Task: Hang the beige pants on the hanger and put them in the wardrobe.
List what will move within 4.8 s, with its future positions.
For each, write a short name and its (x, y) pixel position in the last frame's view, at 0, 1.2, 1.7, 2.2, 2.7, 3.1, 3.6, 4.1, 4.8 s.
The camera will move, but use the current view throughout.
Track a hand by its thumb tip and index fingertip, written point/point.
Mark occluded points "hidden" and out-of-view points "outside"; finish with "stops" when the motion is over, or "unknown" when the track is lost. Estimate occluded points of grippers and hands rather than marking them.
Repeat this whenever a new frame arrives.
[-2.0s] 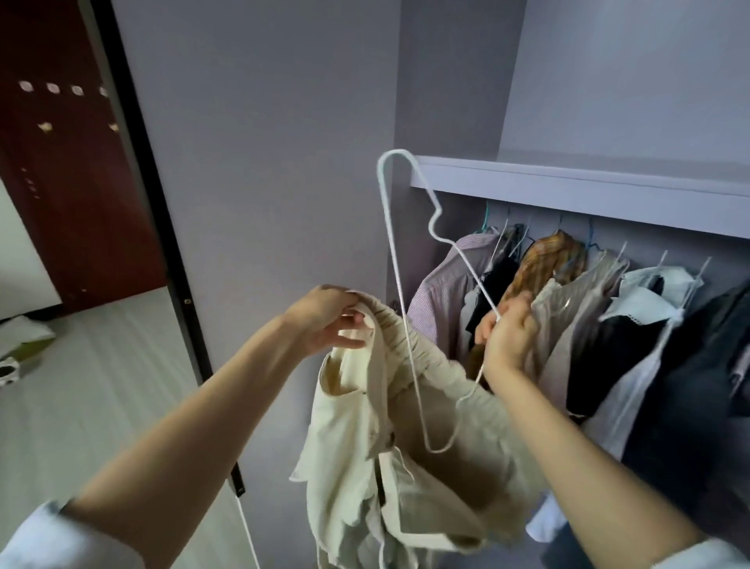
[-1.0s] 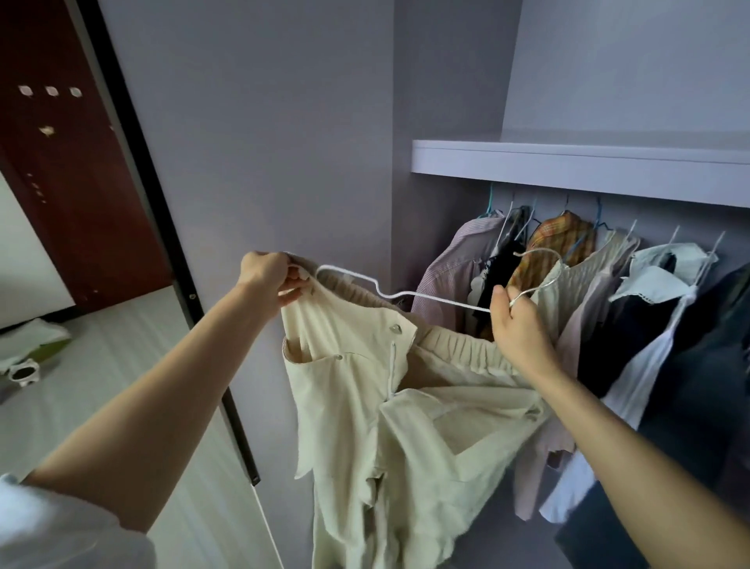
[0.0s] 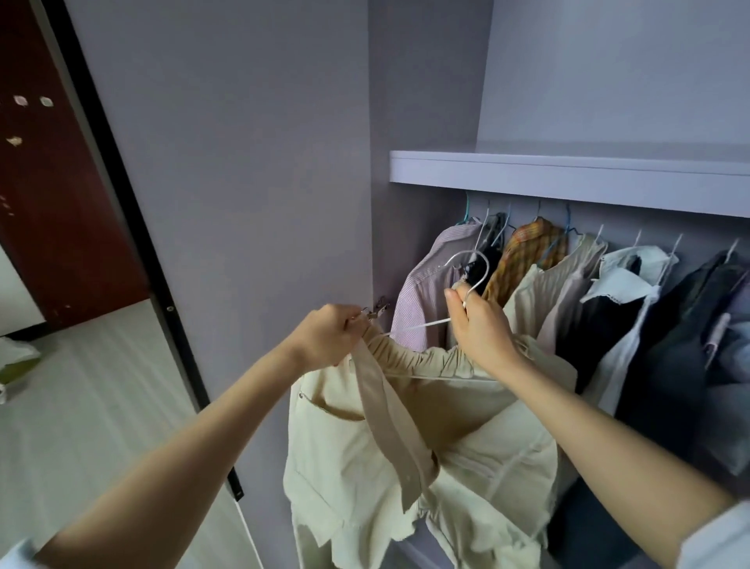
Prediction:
beige pants: (422, 446) (379, 423) (426, 429) (471, 426) (413, 368) (403, 376) (401, 339) (426, 369) (436, 310)
white wire hanger: (443, 325) (409, 287) (432, 309) (450, 294) (395, 240) (434, 262) (391, 224) (439, 236) (437, 209)
left hand: (357, 320)/(346, 334) (332, 314)/(322, 313) (358, 322)/(353, 320) (387, 322)/(376, 304) (336, 273)/(340, 259) (328, 279)/(337, 255) (316, 262)/(321, 256) (328, 262)/(339, 235) (375, 246)/(384, 215)
right hand: (448, 290)/(454, 302) (509, 340)/(497, 303) (513, 355)/(522, 337) (507, 337)/(521, 350) (412, 280)/(415, 289) (428, 315)/(435, 320) (393, 278)/(402, 282) (431, 297)/(440, 299) (441, 245)/(441, 220)

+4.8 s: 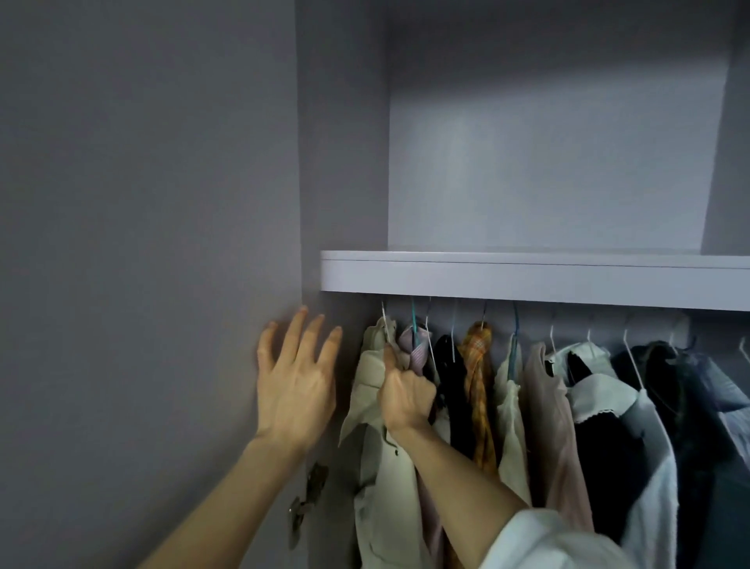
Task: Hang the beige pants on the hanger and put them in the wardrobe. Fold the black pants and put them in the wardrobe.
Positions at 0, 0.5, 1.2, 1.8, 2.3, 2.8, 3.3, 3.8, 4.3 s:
beige pants: (381, 458) (375, 446) (362, 537) (362, 537) hidden hidden hidden hidden hidden
left hand: (312, 389)/(323, 339) (319, 371)/(326, 333) (276, 479)/(283, 422) unknown
right hand: (395, 370)/(389, 335) (391, 371)/(383, 363) (371, 435)/(361, 405) outside unknown

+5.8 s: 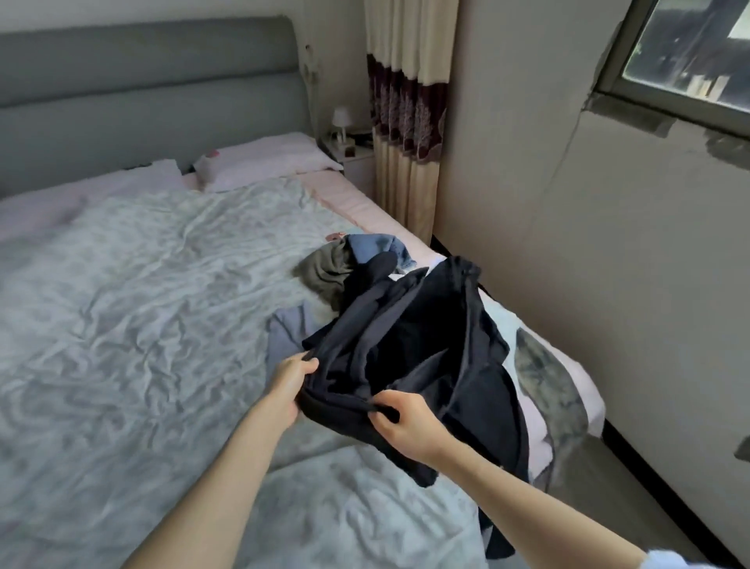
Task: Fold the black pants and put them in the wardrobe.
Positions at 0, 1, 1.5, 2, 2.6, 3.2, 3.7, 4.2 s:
black pants: (381, 352) (396, 378) (409, 374) (330, 417) (221, 342) (241, 328) (227, 310) hidden
left hand: (316, 367)/(322, 355) (369, 364)/(364, 353) (414, 317)/(407, 312) (346, 351)/(349, 354) (82, 240)/(81, 233) (95, 229)/(104, 224) (74, 130)/(89, 127) unknown
right hand: (373, 407)/(369, 411) (469, 367)/(487, 365) (478, 331)/(471, 314) (343, 398)/(343, 376) (265, 337)/(285, 278) (368, 243)/(364, 250) (364, 217)/(365, 235) unknown

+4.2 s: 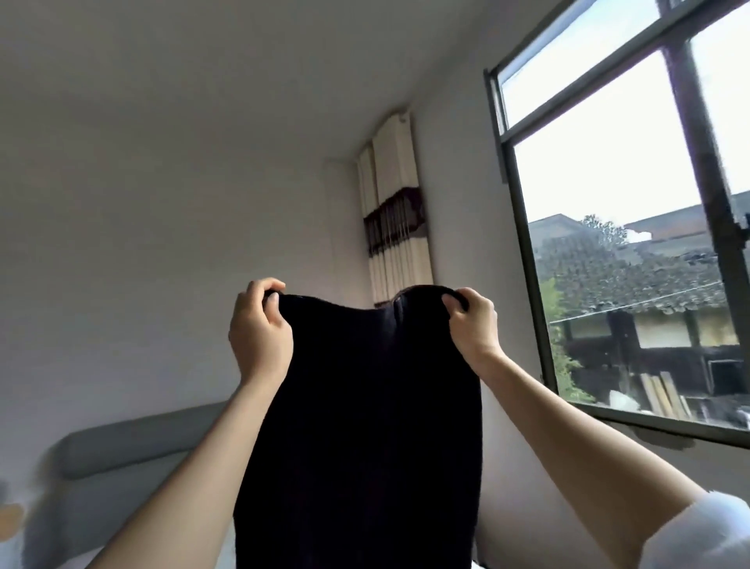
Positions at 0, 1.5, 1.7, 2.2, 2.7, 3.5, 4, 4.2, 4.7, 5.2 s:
black pants: (363, 428) hidden hidden hidden hidden outside outside outside outside outside

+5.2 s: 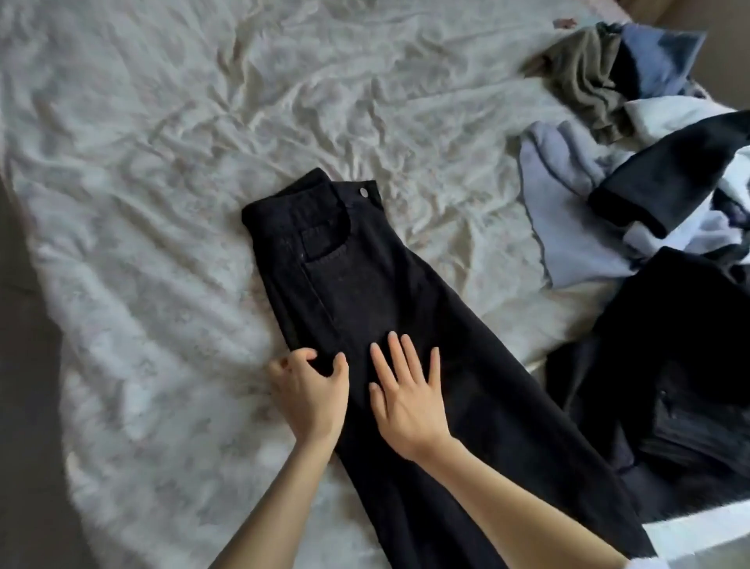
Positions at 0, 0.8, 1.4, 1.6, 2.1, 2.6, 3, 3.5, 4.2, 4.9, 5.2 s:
black pants: (428, 387) (445, 413) (429, 429) (425, 430) (422, 420) (420, 416) (421, 426) (410, 407) (409, 411) (406, 410) (417, 424)
left hand: (338, 352)/(314, 352) (429, 541)/(460, 543) outside (378, 474)/(375, 466) (364, 390)/(348, 362) (355, 424)/(376, 427) (324, 446)/(351, 460) (315, 377)/(319, 350) (283, 326)/(275, 330) outside outside
right hand: (373, 383)/(376, 347) outside outside outside (438, 535)/(437, 537) outside outside outside outside outside outside

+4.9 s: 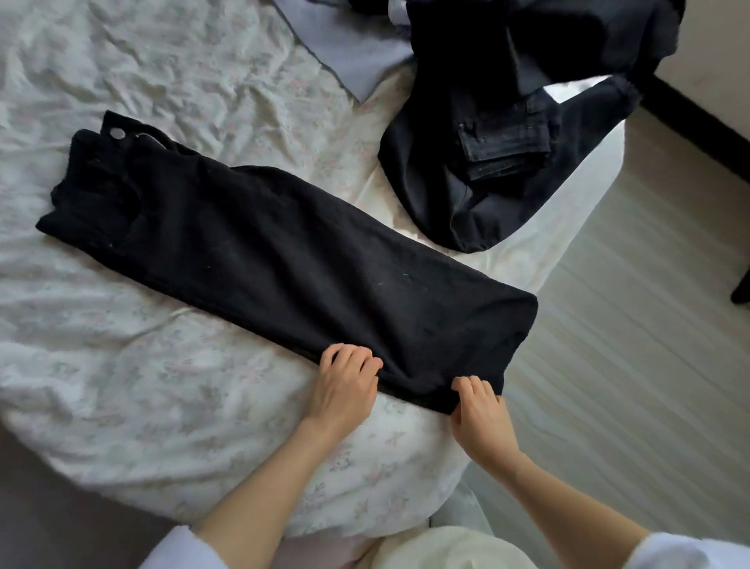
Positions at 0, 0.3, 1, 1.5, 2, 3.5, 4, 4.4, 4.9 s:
black pants: (299, 270) (311, 272) (352, 288) (336, 287) (329, 284) (249, 259) (229, 235) (209, 221) (330, 279)
left hand: (372, 381)/(376, 369) (398, 402)/(409, 391) (399, 390)/(425, 387) (423, 423)/(430, 404) (451, 399)/(475, 379) (77, 235)/(72, 255) (88, 188)/(102, 196) (79, 176)/(58, 159) (226, 334)/(260, 276)
right hand: (460, 400)/(452, 381) (473, 402)/(470, 391) (506, 424)/(511, 416) (499, 415)/(495, 404) (504, 388)/(516, 370) (219, 212)/(200, 189) (132, 144)/(154, 119) (118, 46)/(111, 82) (287, 185)/(296, 180)

